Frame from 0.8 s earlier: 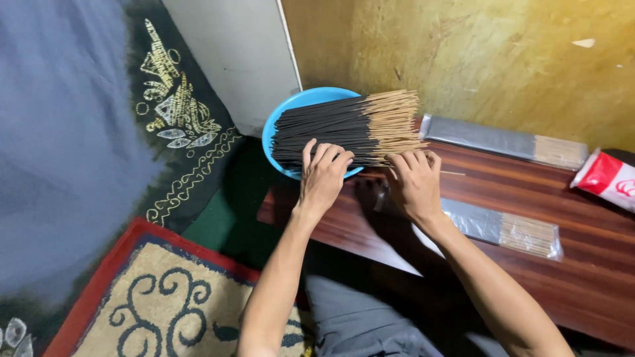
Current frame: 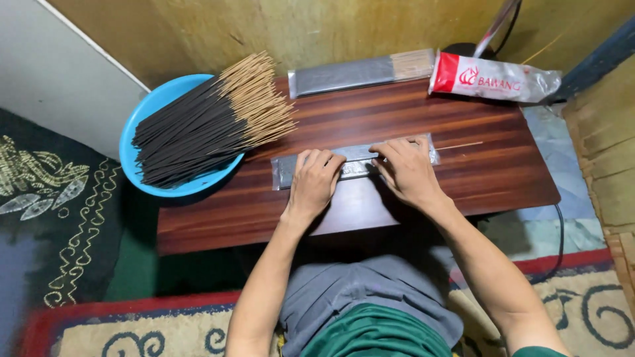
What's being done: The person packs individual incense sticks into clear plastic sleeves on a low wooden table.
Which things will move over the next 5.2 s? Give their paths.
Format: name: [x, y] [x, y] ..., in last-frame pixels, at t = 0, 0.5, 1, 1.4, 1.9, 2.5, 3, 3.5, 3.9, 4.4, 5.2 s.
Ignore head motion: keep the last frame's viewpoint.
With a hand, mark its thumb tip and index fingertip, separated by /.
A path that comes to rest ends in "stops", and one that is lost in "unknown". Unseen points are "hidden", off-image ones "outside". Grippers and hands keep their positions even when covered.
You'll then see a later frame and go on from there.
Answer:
black incense stick with a bamboo end: [412, 152] [442, 152] [463, 157] [472, 158] [515, 166] [517, 163] [500, 155] [485, 152] [475, 154] [466, 153] [458, 153]
left hand: [342, 164]/[345, 160] [365, 178]/[363, 152] [364, 181]/[361, 157] [357, 176]/[361, 158] [354, 176]/[359, 159] [355, 175]/[359, 159] [364, 181]/[365, 163] [374, 192]/[377, 168] stops
right hand: [375, 162]/[372, 150] [410, 156]/[408, 151] [435, 152]/[430, 144] [445, 154]/[438, 144] [483, 156]/[471, 151] [481, 162]/[472, 155] [467, 161]/[456, 155] [454, 160]/[444, 152] [455, 158]/[453, 152] [445, 159]/[443, 154] [444, 158]/[443, 153]

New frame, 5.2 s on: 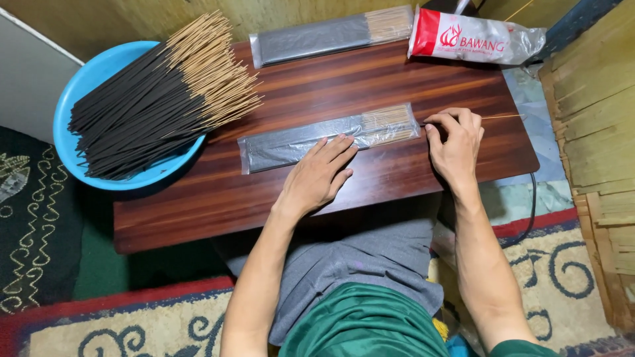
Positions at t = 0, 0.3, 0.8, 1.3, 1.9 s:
black incense stick with a bamboo end: [443, 123] [442, 123] [425, 118] [429, 119] [422, 121]

